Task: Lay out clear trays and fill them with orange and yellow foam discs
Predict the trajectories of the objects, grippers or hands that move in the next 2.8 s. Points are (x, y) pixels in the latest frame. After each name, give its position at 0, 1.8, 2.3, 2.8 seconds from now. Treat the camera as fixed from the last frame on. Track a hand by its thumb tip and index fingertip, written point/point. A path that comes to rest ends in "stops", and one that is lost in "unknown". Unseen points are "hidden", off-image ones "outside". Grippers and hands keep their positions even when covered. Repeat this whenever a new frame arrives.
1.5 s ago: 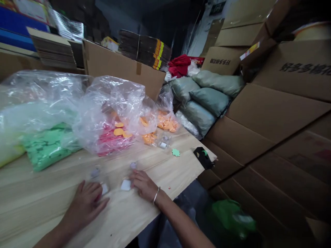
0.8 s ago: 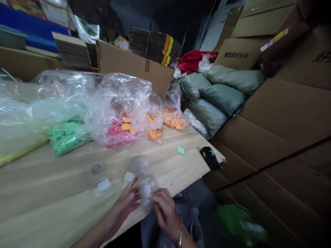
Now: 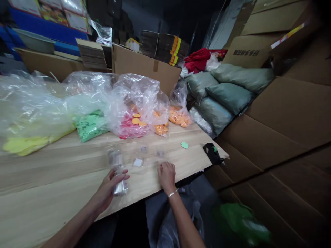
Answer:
clear plastic tray: (161, 159) (152, 154) (153, 152) (150, 146)
small stack of clear trays: (118, 171) hidden (61, 170) (61, 170)
clear plastic tray: hidden (84, 164) (94, 160) (103, 157)
clear plastic tray: hidden (110, 159) (120, 159) (120, 159)
right hand: (159, 167)/(160, 170) (90, 175)/(97, 163) (149, 153)/(158, 145) (164, 145)/(166, 144)

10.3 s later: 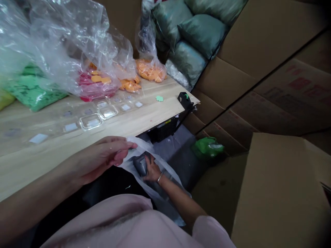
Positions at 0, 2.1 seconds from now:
stack of clear trays: (142, 164) (164, 147)
translucent plastic bag: (153, 176) (139, 165)
left hand: (134, 147)/(123, 157) (128, 140)/(127, 147)
right hand: (142, 182)/(145, 157) (178, 164)/(175, 153)

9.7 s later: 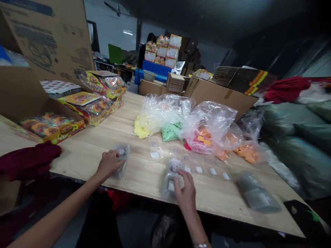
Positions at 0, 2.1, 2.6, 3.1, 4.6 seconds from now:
stack of clear trays: hidden hidden (125, 166) (127, 165) (135, 161)

